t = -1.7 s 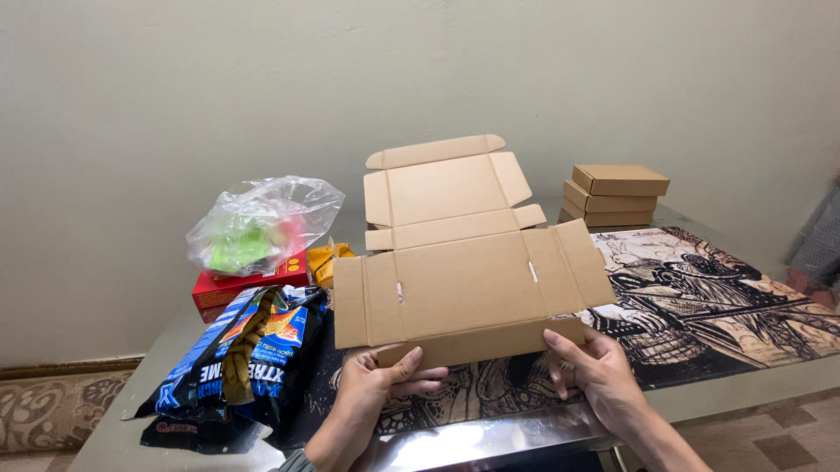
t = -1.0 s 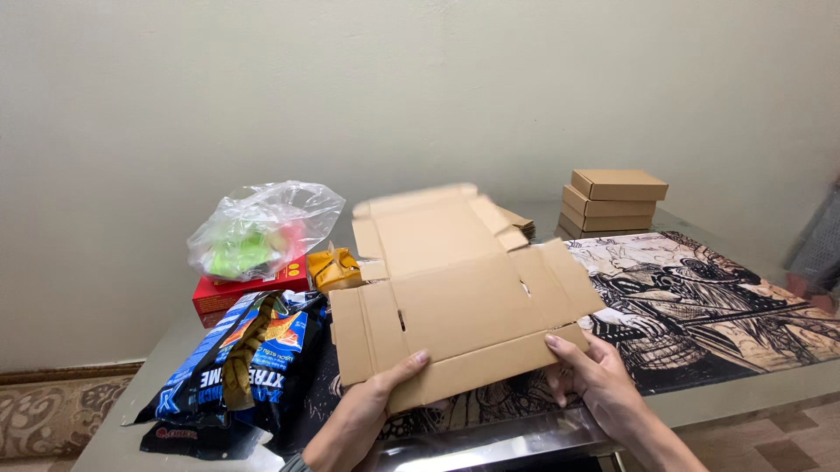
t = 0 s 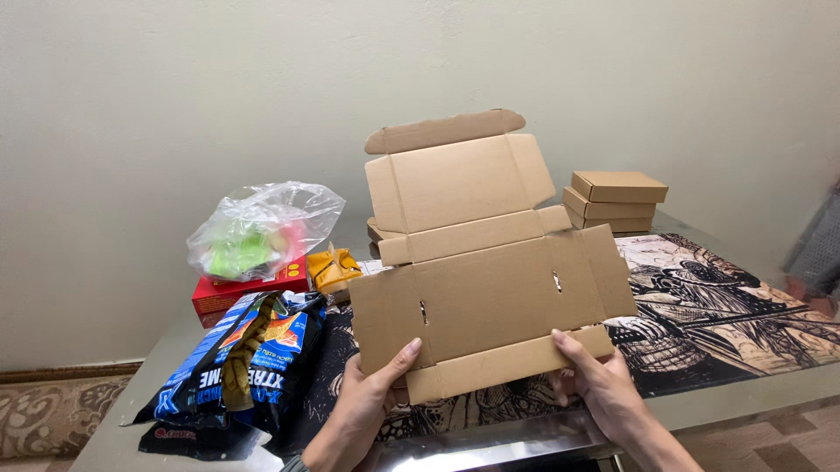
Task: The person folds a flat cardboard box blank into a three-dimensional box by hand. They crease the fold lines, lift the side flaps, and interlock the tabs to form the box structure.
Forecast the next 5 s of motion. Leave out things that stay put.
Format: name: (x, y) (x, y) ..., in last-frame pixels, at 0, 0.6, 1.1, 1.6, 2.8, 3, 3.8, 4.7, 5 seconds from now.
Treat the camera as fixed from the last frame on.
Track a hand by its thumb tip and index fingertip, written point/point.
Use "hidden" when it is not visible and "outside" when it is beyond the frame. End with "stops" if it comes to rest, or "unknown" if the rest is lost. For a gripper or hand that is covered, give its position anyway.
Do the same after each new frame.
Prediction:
flat cardboard box blank: (479, 254) (486, 260) (492, 258) (503, 252) (502, 257) (506, 247) (505, 250) (496, 246) (491, 255)
left hand: (412, 345)/(396, 332) (436, 368)/(444, 354) (436, 370)/(440, 365) (443, 377)/(446, 366) (453, 384)/(453, 384) (458, 389)/(448, 409) (461, 384)/(463, 401) (441, 363)/(439, 346) (422, 352)/(424, 347)
right hand: (555, 336)/(560, 340) (575, 325)/(579, 338) (566, 330)/(571, 345) (552, 341)/(559, 351) (498, 373)/(526, 427) (504, 371)/(535, 423) (494, 388)/(519, 428) (493, 382)/(510, 423) (494, 384)/(519, 425)

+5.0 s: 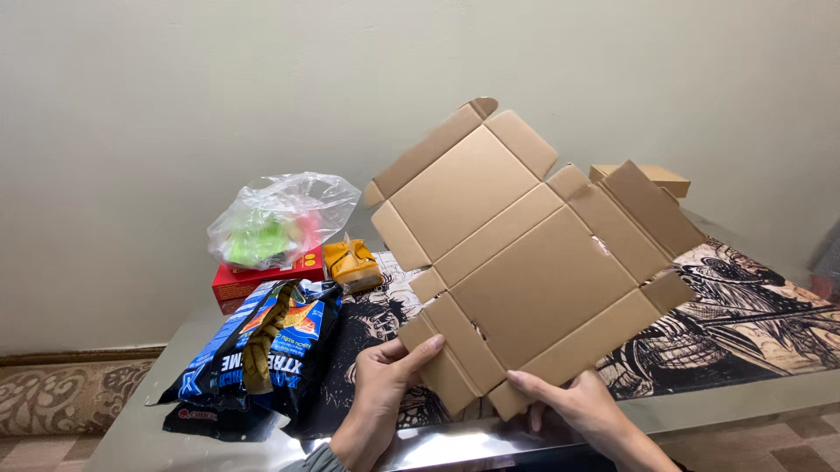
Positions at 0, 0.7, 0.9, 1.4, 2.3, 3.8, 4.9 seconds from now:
flat cardboard box blank: (509, 248) (432, 270) (426, 276) (425, 285) (448, 274) (476, 261) (495, 255)
left hand: (438, 343)/(440, 338) (452, 345)/(453, 341) (450, 344)/(440, 329) (462, 349)/(449, 336) (485, 366)/(477, 393) (436, 335)/(432, 321) (461, 359)/(438, 323)
right hand: (510, 377)/(535, 418) (534, 355)/(519, 342) (532, 352)/(521, 344) (533, 352)/(523, 349) (539, 350)/(533, 341) (599, 316)/(608, 305) (583, 315)/(584, 330)

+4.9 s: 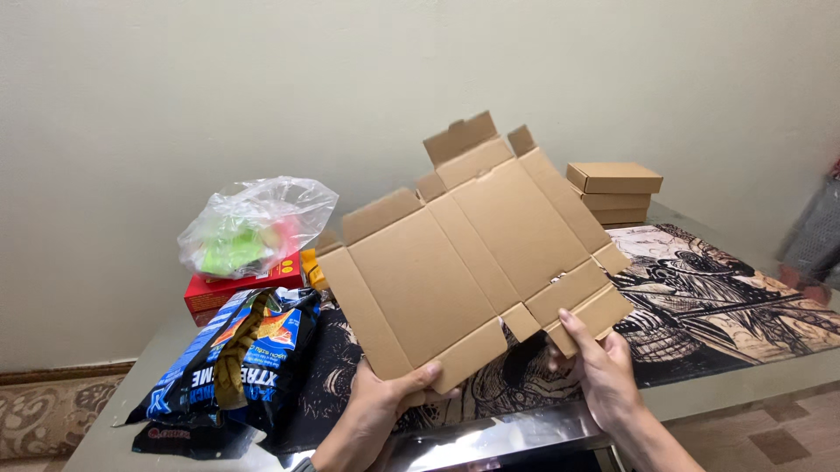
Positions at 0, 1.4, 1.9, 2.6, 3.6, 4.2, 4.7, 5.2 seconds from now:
flat cardboard box blank: (472, 257) (468, 263) (464, 262) (466, 271) (502, 280) (498, 280) (498, 276) (500, 269)
left hand: (440, 365)/(417, 328) (442, 364)/(416, 329) (435, 361)/(412, 331) (435, 361)/(417, 326) (472, 387)/(458, 366) (467, 383)/(459, 375) (468, 381)/(456, 373) (470, 382)/(453, 363)
right hand: (562, 314)/(563, 329) (547, 324)/(540, 343) (555, 323)/(559, 339) (553, 324)/(553, 333) (536, 326)/(524, 342) (538, 328)/(538, 347) (530, 334)/(542, 371) (514, 347)/(523, 352)

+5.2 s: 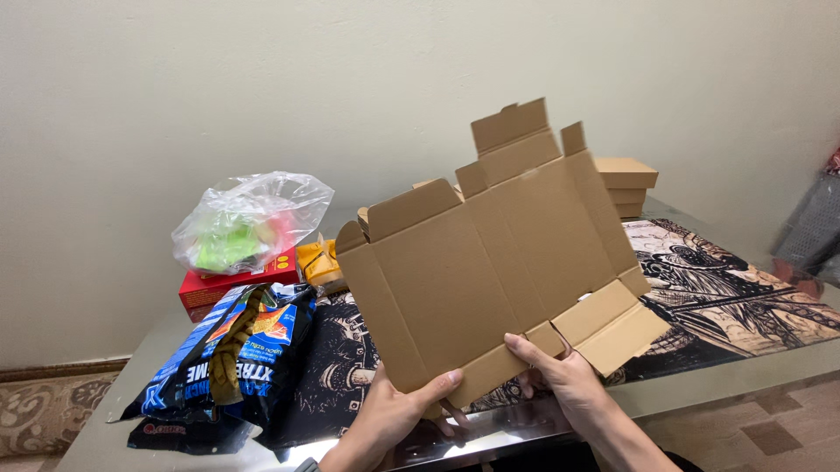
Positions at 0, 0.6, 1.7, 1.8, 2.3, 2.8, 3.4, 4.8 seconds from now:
flat cardboard box blank: (495, 262) (497, 261) (500, 278) (493, 272) (472, 272) (473, 263) (460, 247) (465, 233)
left hand: (465, 374)/(448, 356) (460, 372)/(461, 393) (448, 365)/(453, 356) (452, 368)/(455, 363) (466, 390)/(454, 356) (450, 363)/(435, 346) (441, 358)/(439, 360) (414, 335)/(416, 342)
right hand: (510, 340)/(518, 345) (520, 322)/(528, 336) (502, 361)/(502, 352) (505, 356)/(506, 353) (503, 355)/(495, 353) (510, 348)/(498, 339) (514, 338)/(503, 334) (513, 342)/(511, 326)

